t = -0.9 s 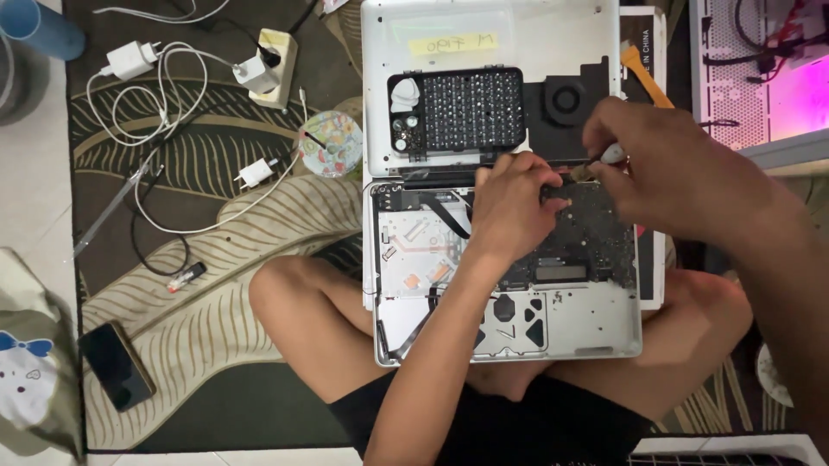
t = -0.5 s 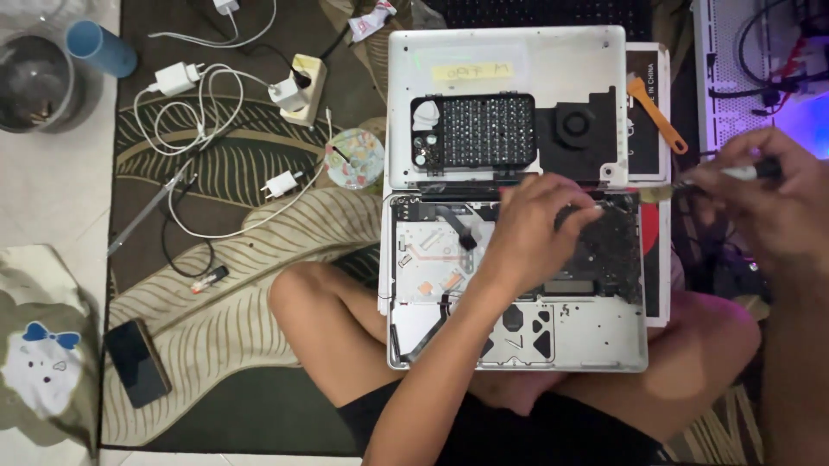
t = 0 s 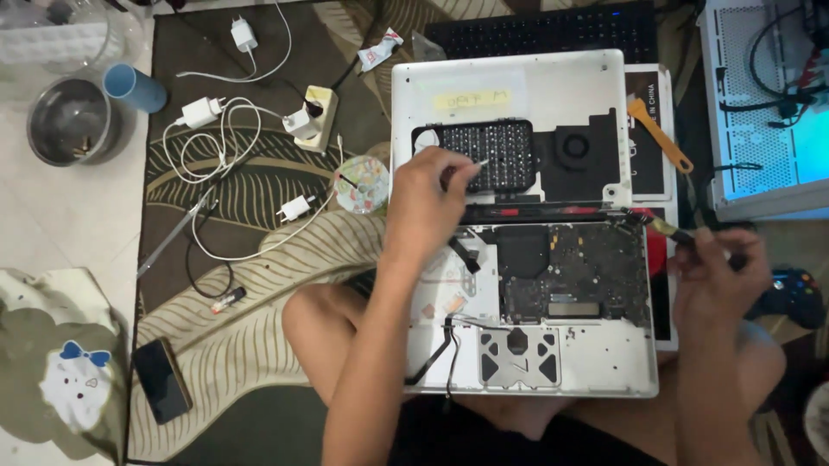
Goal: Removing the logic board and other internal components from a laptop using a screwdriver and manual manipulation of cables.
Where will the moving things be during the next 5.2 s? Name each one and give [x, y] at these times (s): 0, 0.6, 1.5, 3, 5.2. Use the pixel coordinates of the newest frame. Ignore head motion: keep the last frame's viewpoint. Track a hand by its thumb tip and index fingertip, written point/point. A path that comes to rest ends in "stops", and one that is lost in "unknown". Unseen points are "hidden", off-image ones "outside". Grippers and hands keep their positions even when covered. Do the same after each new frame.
black precision screwdriver with yellow tape: [685, 238] [670, 250] [653, 250] [662, 252] hidden
left hand: [467, 175]/[471, 171] [456, 135]/[463, 139] [462, 147]/[465, 134] [449, 138]/[469, 131] [438, 154]/[462, 118]
right hand: [708, 237]/[726, 241] [689, 245]/[709, 244] [670, 247]/[693, 246] [680, 249]/[701, 249] unknown

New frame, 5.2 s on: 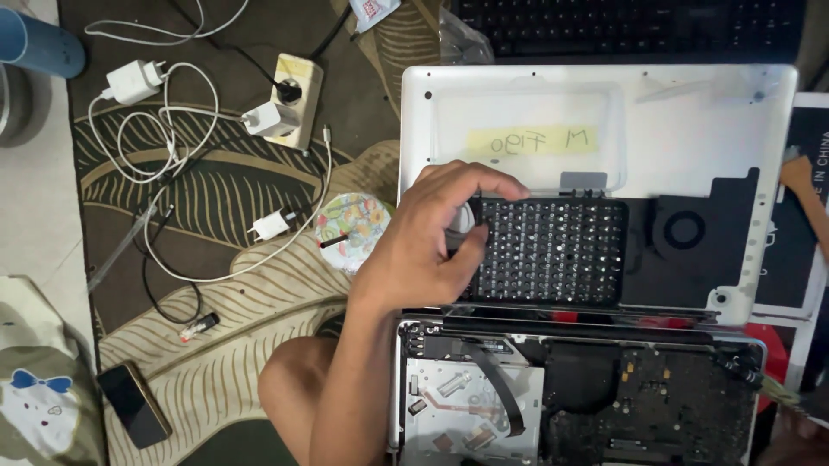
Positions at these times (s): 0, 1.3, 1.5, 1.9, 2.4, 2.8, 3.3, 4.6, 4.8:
black precision screwdriver with yellow tape: hidden hidden hidden [783, 368] [751, 456] outside outside [777, 405] [773, 391]
left hand: [468, 241]/[514, 200] [472, 253]/[481, 247] [486, 257]/[488, 250] [475, 269]/[474, 263] outside outside outside [607, 335]/[646, 324] [606, 335]/[644, 319]

